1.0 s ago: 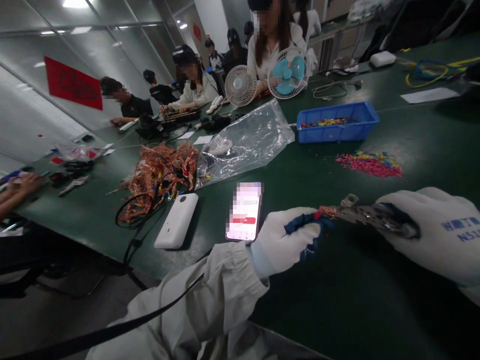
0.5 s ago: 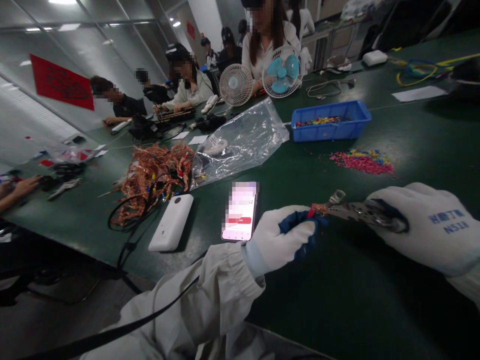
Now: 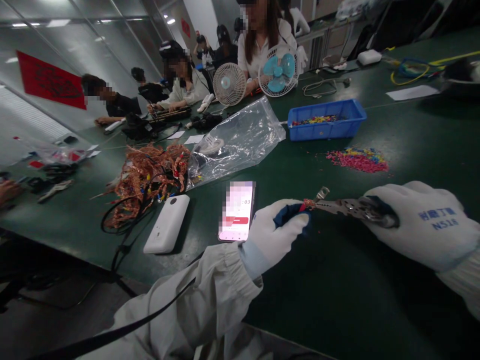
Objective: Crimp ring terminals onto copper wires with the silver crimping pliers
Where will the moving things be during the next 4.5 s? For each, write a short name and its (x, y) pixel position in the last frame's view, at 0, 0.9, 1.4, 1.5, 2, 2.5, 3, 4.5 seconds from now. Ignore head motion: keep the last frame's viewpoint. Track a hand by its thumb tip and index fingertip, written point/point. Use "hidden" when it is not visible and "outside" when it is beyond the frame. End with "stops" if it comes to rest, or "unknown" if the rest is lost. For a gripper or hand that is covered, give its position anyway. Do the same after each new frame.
silver crimping pliers: (355, 208) (359, 213) (356, 205) (359, 200) (361, 206) (363, 210) (367, 216) (370, 222)
copper wire with red sleeve and ring terminal: (308, 204) (314, 210) (313, 200) (303, 196) (309, 202) (312, 204) (318, 218) (324, 266)
left hand: (308, 213)/(307, 207) (315, 218)/(320, 235) (308, 211)/(319, 226) (307, 211)/(320, 228) (305, 215)/(320, 241) (307, 221)/(311, 250) (312, 233)/(304, 274) (303, 250)/(303, 241)
right hand: (361, 212)/(365, 207) (364, 215)/(363, 209) (361, 208)/(357, 198) (366, 206)/(363, 192) (365, 206)/(362, 187) (364, 213)/(358, 190) (366, 217)/(358, 191) (374, 220)/(359, 195)

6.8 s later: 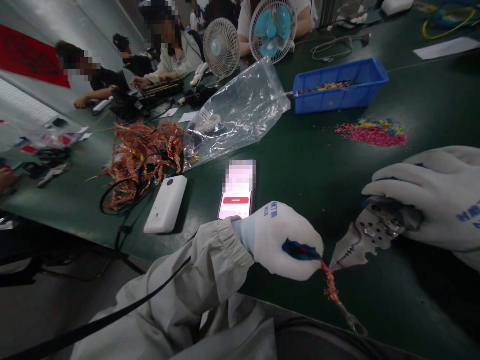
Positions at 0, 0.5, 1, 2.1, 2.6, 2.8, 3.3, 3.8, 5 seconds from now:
silver crimping pliers: (379, 223) (376, 212) (374, 216) (377, 222) (374, 211) (373, 207) (370, 198) (375, 198) (381, 224)
copper wire with red sleeve and ring terminal: (332, 289) (335, 275) (333, 276) (328, 266) (332, 259) (336, 256) (334, 221) (337, 233) (339, 266)
left hand: (316, 276)/(320, 261) (321, 254)/(321, 249) (319, 257)/(322, 252) (319, 249)/(313, 240) (323, 242)/(310, 236) (322, 241)/(316, 233) (319, 212)/(317, 200) (322, 219)/(323, 211) (320, 249)/(325, 235)
right hand: (388, 203)/(363, 193) (382, 202)/(358, 180) (382, 203)/(357, 182) (386, 210)/(377, 208) unknown

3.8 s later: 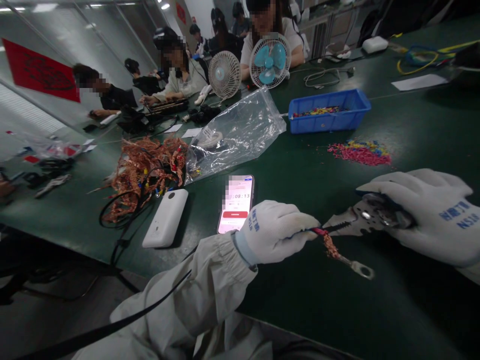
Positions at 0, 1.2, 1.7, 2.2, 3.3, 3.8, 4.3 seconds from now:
silver crimping pliers: (368, 214) (376, 240) (381, 226) (386, 212) hidden (378, 197) (401, 229)
copper wire with red sleeve and ring terminal: (331, 249) (336, 283) (338, 304) (333, 215) (314, 210) (290, 183) (244, 170)
left hand: (317, 235)/(318, 227) (318, 265)/(322, 251) (329, 284)/(334, 261) (323, 236)/(318, 205) (309, 225)/(318, 224) (299, 205)/(302, 199) (275, 180)/(277, 181)
right hand: (381, 216)/(360, 192) (384, 228)/(373, 222) unknown

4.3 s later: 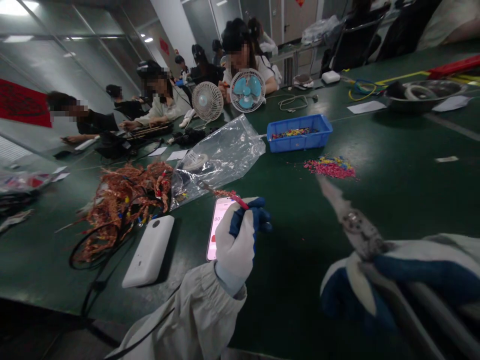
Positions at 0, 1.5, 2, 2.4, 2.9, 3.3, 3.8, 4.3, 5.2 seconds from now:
silver crimping pliers: (365, 238) (346, 177) (370, 161) (401, 170) (452, 186) (355, 160) (373, 172) (341, 206) (335, 210)
copper wire with red sleeve and ring terminal: (228, 195) (299, 193) (293, 200) (293, 202) (297, 198) (304, 197) (303, 202) (306, 207) (304, 209)
left hand: (257, 203)/(259, 202) (318, 217)/(319, 218) (313, 216)/(312, 219) (310, 217)/(307, 221) (316, 219)/(311, 217) (326, 224)/(319, 221) (328, 230)/(323, 224) (333, 232)/(326, 229) (328, 234)/(324, 232)
right hand: (364, 256)/(343, 308) (334, 182)/(328, 204) (356, 162)/(333, 181) unknown

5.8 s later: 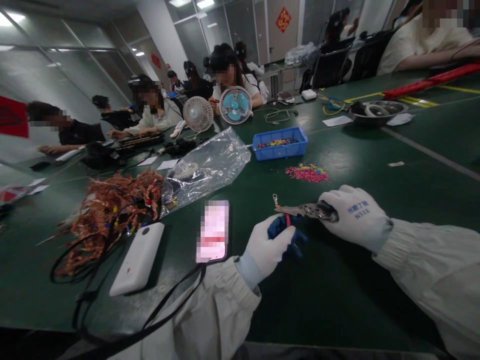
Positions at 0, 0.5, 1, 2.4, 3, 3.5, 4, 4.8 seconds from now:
right hand: (319, 213)/(323, 212) (319, 215)/(317, 206) (317, 214)/(322, 213) (322, 216)/(326, 218) (325, 213)/(317, 197) (321, 213)/(314, 197) (319, 214)/(318, 206) (318, 212)/(318, 204)

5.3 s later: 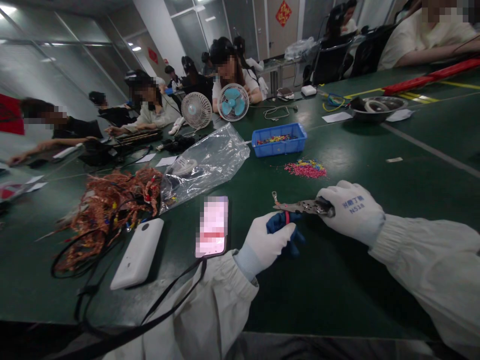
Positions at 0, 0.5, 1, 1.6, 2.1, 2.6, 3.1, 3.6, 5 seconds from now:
silver crimping pliers: (310, 207) (307, 205) (308, 205) (313, 206) (321, 209) (314, 202) (317, 193) (316, 195) (309, 191)
copper wire with red sleeve and ring terminal: (280, 206) (278, 205) (279, 206) (281, 206) (286, 205) (274, 200) (260, 192) (268, 195) (233, 192)
left hand: (297, 222)/(297, 228) (300, 222)/(295, 224) (296, 221)/(295, 226) (296, 224)/(297, 226) (296, 227)/(298, 223) (288, 217)/(290, 221) (274, 207)/(274, 198) (282, 215)/(281, 207) (256, 198)/(254, 189)
right hand: (318, 207)/(320, 207) (317, 209)/(312, 197) (317, 206)/(317, 204) (319, 208)/(322, 209) (324, 213)/(327, 212) (323, 207)/(316, 196) (339, 194)/(329, 177) (340, 192)/(327, 177) (302, 203)/(285, 212)

